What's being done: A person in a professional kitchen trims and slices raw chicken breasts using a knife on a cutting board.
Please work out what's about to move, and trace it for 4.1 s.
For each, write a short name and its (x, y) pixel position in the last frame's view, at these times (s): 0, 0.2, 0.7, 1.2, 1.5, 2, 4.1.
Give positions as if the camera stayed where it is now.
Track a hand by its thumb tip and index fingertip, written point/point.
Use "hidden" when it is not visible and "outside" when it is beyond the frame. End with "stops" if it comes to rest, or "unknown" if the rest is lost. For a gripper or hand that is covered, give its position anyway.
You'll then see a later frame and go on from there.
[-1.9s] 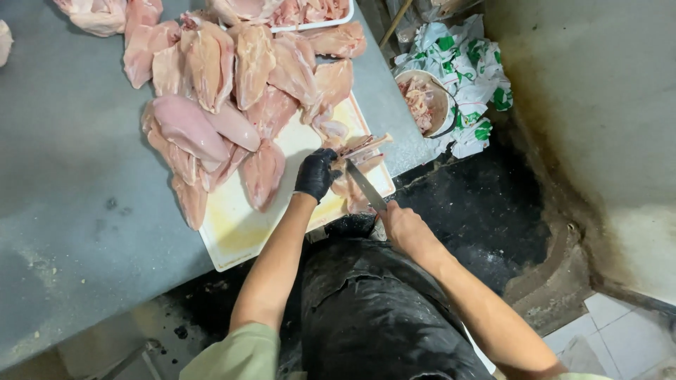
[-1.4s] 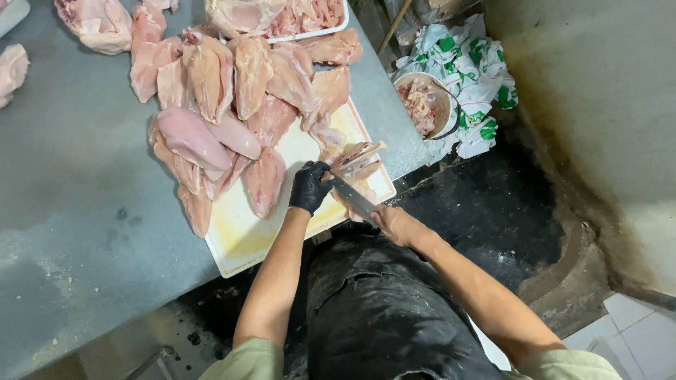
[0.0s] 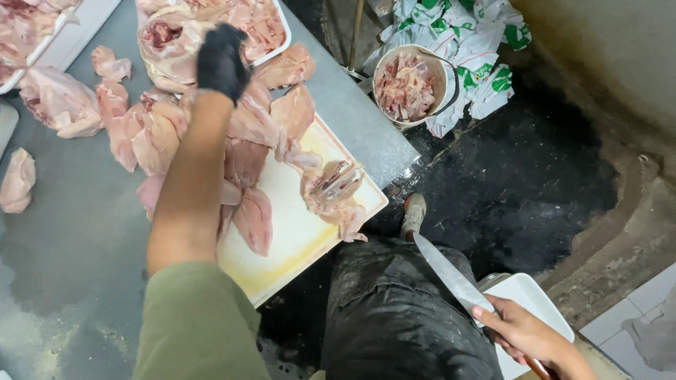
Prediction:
large kitchen knife: (465, 290) (447, 260) (369, 237) (366, 229) (355, 225) (418, 255) hidden
small chicken trimming: hidden hidden (309, 207) (320, 217) (296, 203) hidden hidden
ragged chicken skin and meat flap: (349, 220) (349, 219) (361, 182) (361, 175) stops
left hand: (253, 70)/(248, 49) (313, 174)/(324, 162) (300, 210)/(300, 200) (307, 220)/(306, 210) (286, 214)/(281, 198) (278, 63)/(266, 47) (334, 164)/(322, 157)
right hand: (471, 302)/(470, 317) (451, 290)/(469, 290) (389, 259)/(391, 250) (377, 239)/(388, 233) (374, 240)/(379, 232) (434, 275)/(444, 274) unknown

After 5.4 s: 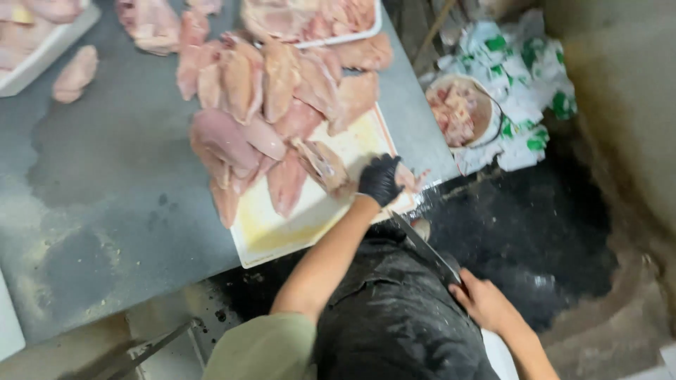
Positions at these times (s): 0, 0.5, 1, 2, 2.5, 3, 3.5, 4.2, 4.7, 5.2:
large kitchen knife: (435, 256) (444, 257) (452, 257) (387, 239) (389, 243) (361, 223) (393, 239) (381, 256) (415, 258) (425, 239)
bony chicken breast carcass: (325, 167) (325, 167) (340, 171) (365, 184) (366, 186) (364, 179) stops
ragged chicken skin and meat flap: (407, 177) (265, 63) hidden hidden hidden hidden hidden hidden hidden hidden
left hand: (396, 182)/(395, 154) (286, 73)/(253, 45) (341, 158)/(329, 139) (345, 199)/(340, 191) (340, 201)/(339, 198) (344, 199)/(344, 199) (345, 201)/(342, 200) (333, 190)/(331, 189) (344, 98)/(342, 99) (355, 146)/(351, 132)

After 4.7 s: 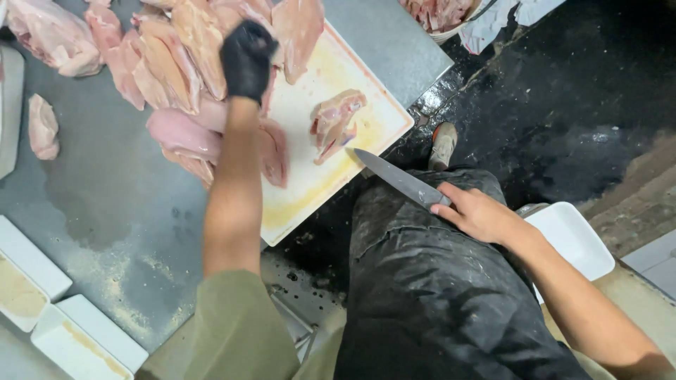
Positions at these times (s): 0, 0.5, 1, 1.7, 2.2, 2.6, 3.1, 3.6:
large kitchen knife: (414, 188) (421, 162) (376, 121) (378, 166) (395, 186) (414, 159) (363, 125) (347, 133)
bony chicken breast carcass: (335, 122) (335, 122) (340, 119) (338, 128) (345, 116) (336, 117) (349, 119) (338, 116)
left hand: (269, 34)/(269, 36) (309, 86)/(300, 71) (332, 119)/(329, 97) (331, 123)/(326, 108) (348, 128)/(322, 104) (324, 119)/(314, 102) (338, 120)/(334, 104) (327, 115)/(323, 109)
right hand: (434, 205)/(441, 203) (441, 185)/(448, 185) (387, 138)/(401, 141) (392, 178)/(406, 188) (415, 195)/(431, 202) (432, 172)/(450, 181) (370, 138)/(386, 151) (360, 146)/(372, 158)

